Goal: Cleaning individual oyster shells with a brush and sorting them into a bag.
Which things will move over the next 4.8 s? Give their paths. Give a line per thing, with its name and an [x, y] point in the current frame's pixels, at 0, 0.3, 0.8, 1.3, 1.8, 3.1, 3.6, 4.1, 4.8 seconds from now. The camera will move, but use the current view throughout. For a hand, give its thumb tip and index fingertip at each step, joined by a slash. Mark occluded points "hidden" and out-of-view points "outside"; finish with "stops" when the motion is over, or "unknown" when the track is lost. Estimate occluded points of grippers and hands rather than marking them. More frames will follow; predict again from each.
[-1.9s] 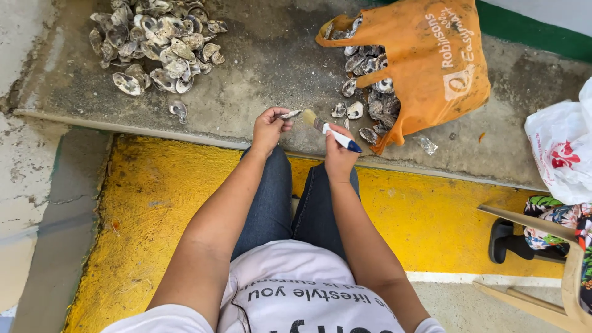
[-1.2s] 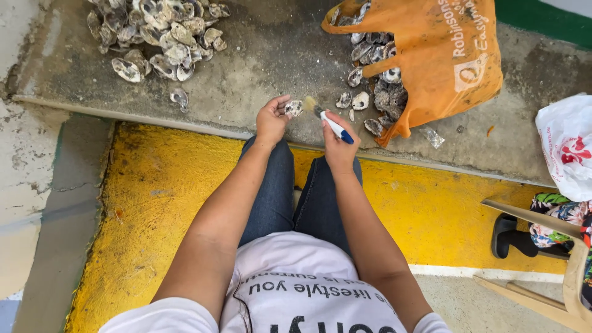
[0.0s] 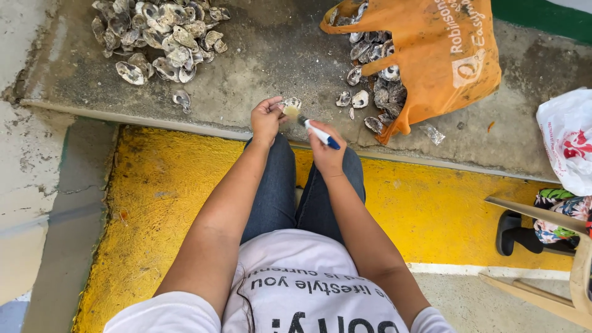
white and blue paintbrush: [315, 130] [317, 129] [328, 120] [320, 118] [325, 120] [325, 124] [314, 129] [331, 124] [335, 119]
left hand: [282, 106]/[283, 98] [282, 104]/[283, 97] [290, 115]/[288, 100] stops
right hand: [311, 130]/[313, 122] [314, 130]/[316, 121] [321, 121]/[323, 112] [318, 118]/[320, 110] [319, 121]/[320, 112] [318, 124]/[319, 117] [311, 128]/[312, 119] [325, 124]/[327, 116] [331, 116]/[330, 111]

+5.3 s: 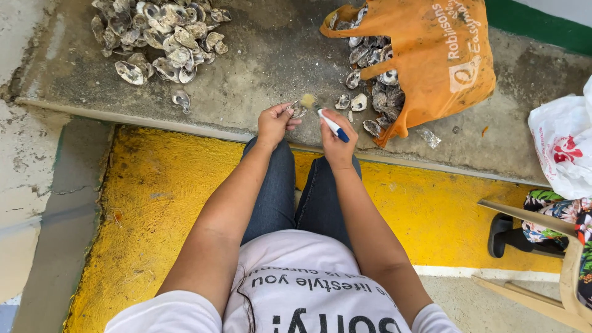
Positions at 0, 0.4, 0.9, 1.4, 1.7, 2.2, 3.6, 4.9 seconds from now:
white and blue paintbrush: [327, 120] [331, 122] [323, 126] [318, 128] [320, 125] [325, 122] [332, 145] [328, 115]
small grey oyster shell: [342, 102] [342, 102] [342, 102] [342, 102] [342, 102] [342, 102] [342, 102] [302, 104]
left hand: [291, 110]/[296, 104] [291, 110]/[294, 104] [289, 108]/[294, 103] [287, 107]/[293, 106] [287, 109]/[292, 107] [287, 110]/[292, 107] [340, 112]/[347, 95] [292, 107]/[298, 99]
right hand: [322, 121]/[323, 113] [324, 123]/[326, 115] [320, 127]/[322, 120] [316, 127]/[318, 120] [318, 124]/[320, 117] [320, 124]/[323, 116] [327, 143]/[329, 138] [325, 115]/[329, 111]

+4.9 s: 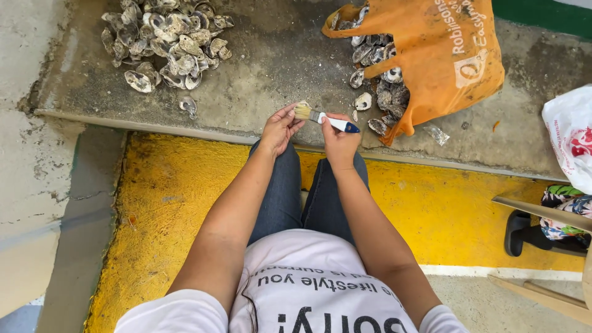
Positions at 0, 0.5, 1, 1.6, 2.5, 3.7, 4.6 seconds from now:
white and blue paintbrush: [327, 119] [334, 123] [327, 121] [340, 117] [331, 120] [325, 121] [336, 116]
right hand: [325, 119]/[328, 115] [325, 124]/[327, 117] [325, 122]/[327, 118] [338, 114]/[340, 112] [329, 117]/[332, 113] [321, 122]/[323, 117] [329, 117]/[332, 113]

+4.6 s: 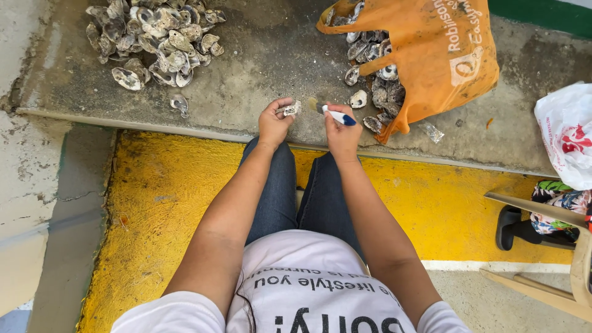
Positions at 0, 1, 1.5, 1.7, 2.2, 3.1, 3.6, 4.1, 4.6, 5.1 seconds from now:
left hand: [293, 116]/[291, 99] [295, 119]/[296, 105] [292, 117]/[282, 89] [293, 119]/[279, 87] [292, 121]/[281, 89] [297, 119]/[296, 100] [295, 115]/[294, 100] [286, 108]/[292, 100] stops

